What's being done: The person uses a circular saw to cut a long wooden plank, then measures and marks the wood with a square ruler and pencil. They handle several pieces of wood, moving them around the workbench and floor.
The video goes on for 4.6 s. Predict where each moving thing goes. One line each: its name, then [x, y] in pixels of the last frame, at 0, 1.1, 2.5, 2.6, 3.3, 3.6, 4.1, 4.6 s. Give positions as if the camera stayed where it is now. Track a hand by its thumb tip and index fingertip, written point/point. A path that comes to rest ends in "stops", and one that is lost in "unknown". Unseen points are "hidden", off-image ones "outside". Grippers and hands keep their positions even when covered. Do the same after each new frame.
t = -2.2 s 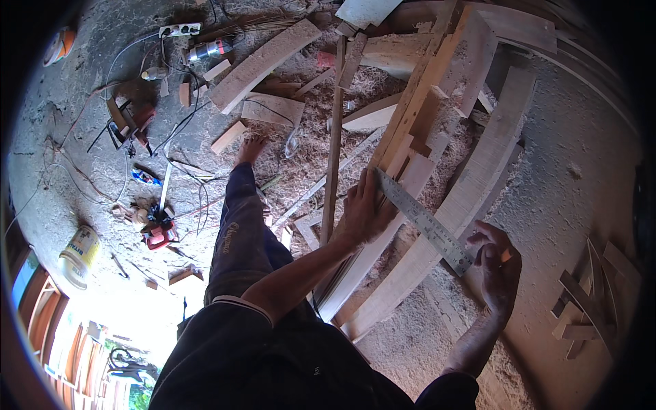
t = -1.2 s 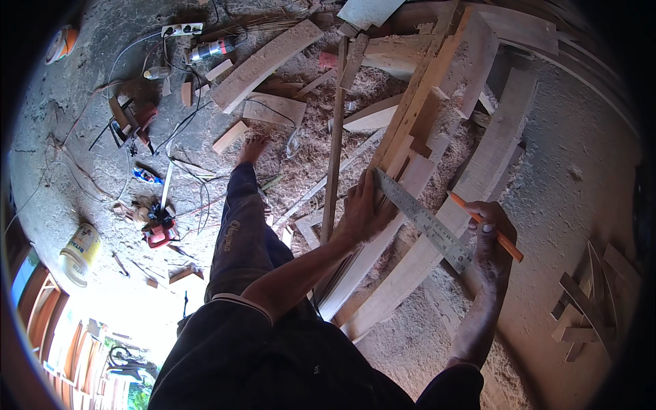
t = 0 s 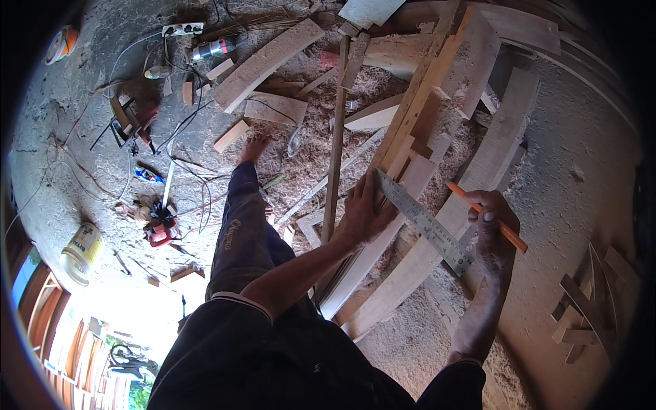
metal try square with red handle: [421, 219] [413, 228] [418, 232] [417, 229] [427, 227] [428, 225] [427, 224] [425, 229]
orange carpenter pencil: [487, 216] [442, 173] [440, 175] [439, 173] [443, 161] [415, 165] [430, 150] [439, 160]
left hand: [396, 209]/[368, 171] [399, 230]/[373, 183] [399, 228]/[373, 182] [399, 226]/[373, 180] [400, 219]/[373, 175] stops
right hand: [485, 207]/[468, 197] [429, 179]/[432, 174] [429, 177]/[431, 170] [429, 176]/[430, 168] [437, 152]/[431, 145] [402, 167]/[410, 166] [410, 148]/[412, 150] [429, 158]/[432, 150]

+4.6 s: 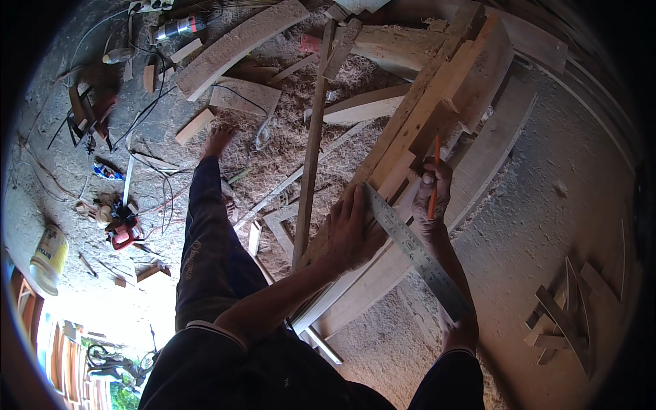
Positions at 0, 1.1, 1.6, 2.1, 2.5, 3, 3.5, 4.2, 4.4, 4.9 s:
metal try square with red handle: [412, 249] [434, 223] [433, 223] [433, 223] [435, 223] [436, 223] [435, 222] [442, 218] stops
orange carpenter pencil: [435, 177] [433, 168] [433, 167] [433, 168] [435, 173] [435, 163] [463, 162] [437, 166] stops
left hand: [384, 232]/[358, 187] [400, 210]/[368, 163] [399, 211]/[369, 164] [399, 212]/[370, 163] [399, 212]/[369, 163] [400, 211]/[375, 163] [400, 212]/[373, 163] [402, 204]/[376, 156] stops
right hand: [423, 174]/[427, 164] [422, 175]/[421, 166] [420, 177]/[421, 166] [420, 177]/[422, 166] [424, 166]/[426, 151] [418, 166]/[428, 166] [447, 163]/[446, 159] [419, 200]/[425, 176] stops

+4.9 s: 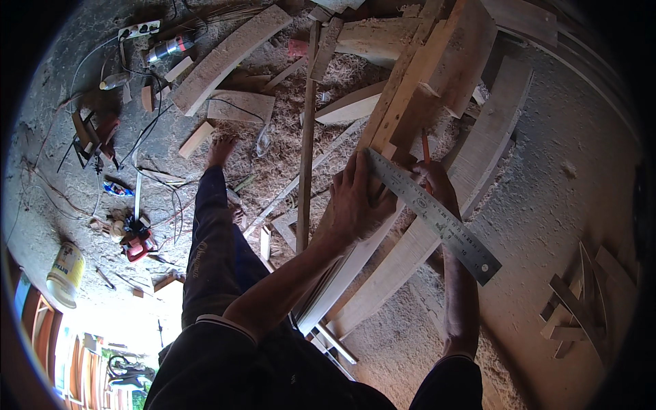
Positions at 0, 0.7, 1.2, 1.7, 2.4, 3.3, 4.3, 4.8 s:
metal try square with red handle: [430, 210] [431, 212] [430, 210] [429, 208] [467, 112] [478, 80] hidden hidden
orange carpenter pencil: [426, 157] [426, 156] [441, 157] [422, 147] [489, 169] [404, 206] hidden hidden
left hand: [391, 198]/[361, 150] [390, 198]/[357, 153] [393, 198]/[363, 153] [394, 198]/[360, 151] [367, 169]/[328, 112] [298, 224]/[297, 191] [274, 295]/[298, 312] [295, 309]/[311, 306]
right hand: [408, 195]/[414, 168] [408, 194]/[413, 168] [441, 144]/[429, 152] [398, 154]/[424, 156] [463, 163]/[454, 156] [400, 206]/[409, 196] [252, 344]/[247, 338] [253, 352]/[248, 338]

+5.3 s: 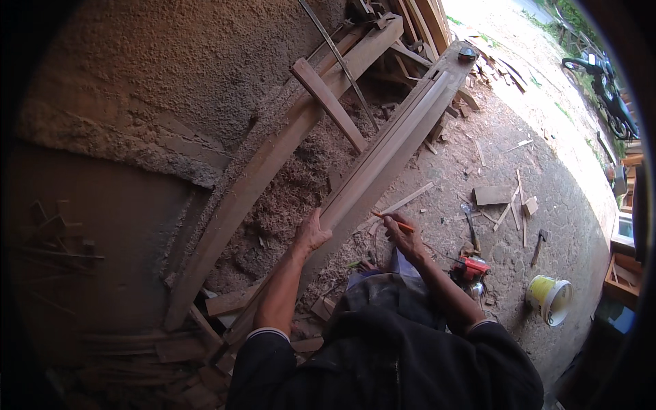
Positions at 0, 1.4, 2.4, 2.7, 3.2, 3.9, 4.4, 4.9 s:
orange carpenter pencil: [395, 222] [376, 230] [361, 216] [390, 229] [469, 221] [485, 215] [469, 92] [345, 148]
left hand: [328, 232]/[318, 210] [335, 240]/[323, 214] [325, 231]/[320, 210] [334, 239]/[322, 215] [343, 233]/[327, 213] [379, 195]/[361, 180] [378, 184]/[359, 176] [326, 227]/[317, 238]
right hand: [388, 217]/[384, 219] [377, 242]/[369, 223] [367, 230]/[364, 212] [392, 240]/[392, 224] [468, 226]/[469, 218] [482, 216]/[481, 213] [474, 101]/[471, 95] [354, 148]/[353, 149]

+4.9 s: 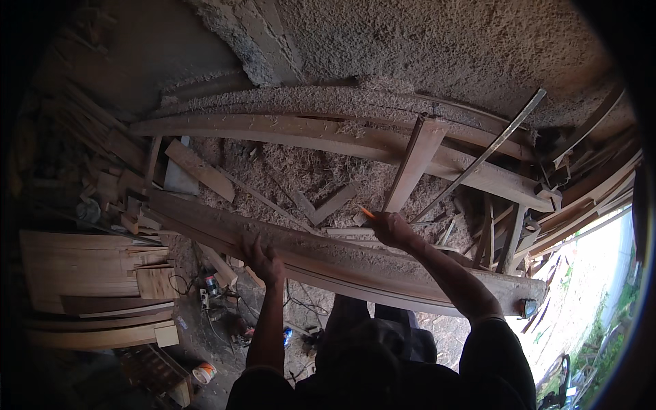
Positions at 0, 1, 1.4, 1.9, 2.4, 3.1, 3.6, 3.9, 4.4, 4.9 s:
orange carpenter pencil: [368, 213] [352, 188] [305, 192] [401, 144] [473, 164] [367, 280] [432, 280] [470, 272] [500, 236] [481, 269]
L-shaped wooden frame piece: [316, 216] [314, 217] [315, 192] [306, 223] [263, 244] [212, 214] [226, 176] [244, 179] [235, 130] [348, 204]
left hand: [271, 243]/[259, 235] [271, 267]/[270, 257] [272, 254]/[272, 247] [274, 239]/[260, 230] [202, 202]/[227, 185] [177, 201]/[174, 184] [256, 209]/[228, 186] [290, 215]/[260, 185] [296, 158]/[250, 120] [361, 131]/[338, 110]
right hand: [371, 224]/[371, 221] [344, 200]/[350, 198] [313, 191]/[304, 187] [350, 155]/[349, 144] [445, 166]/[437, 153] [379, 285]/[378, 273] [431, 288]/[434, 279] [461, 272]/[479, 254] [492, 242]/[502, 224] [475, 270]/[465, 246]

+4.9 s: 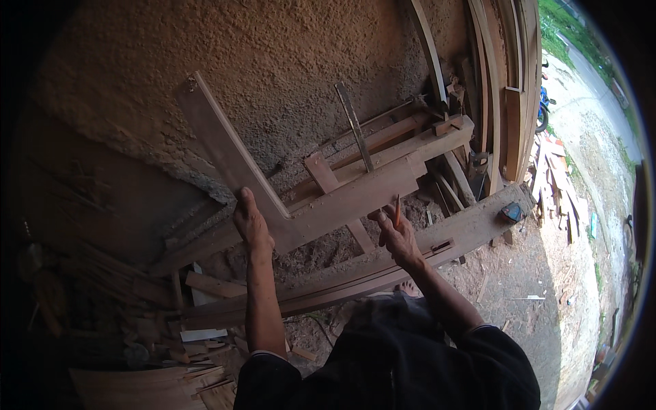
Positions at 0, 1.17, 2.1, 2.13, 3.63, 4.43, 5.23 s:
orange carpenter pencil: [397, 213] hidden [433, 365] [432, 365] [409, 388] [418, 375] [436, 375]
L-shaped wooden frame piece: [287, 234] [492, 362] [474, 294] [474, 293] [462, 316] [464, 314] [473, 299]
left hand: [243, 188]/[246, 187] [456, 362]/[495, 353] [471, 307]/[470, 299] [471, 306]/[470, 299] [458, 324]/[460, 318] [478, 304]/[480, 299] [481, 290]/[484, 283]
right hand: [381, 215]/[377, 209] [494, 359]/[518, 373] [431, 365]/[433, 363] [429, 365]/[430, 363] [406, 388]/[407, 384] [421, 373]/[418, 374] [448, 378]/[448, 382]

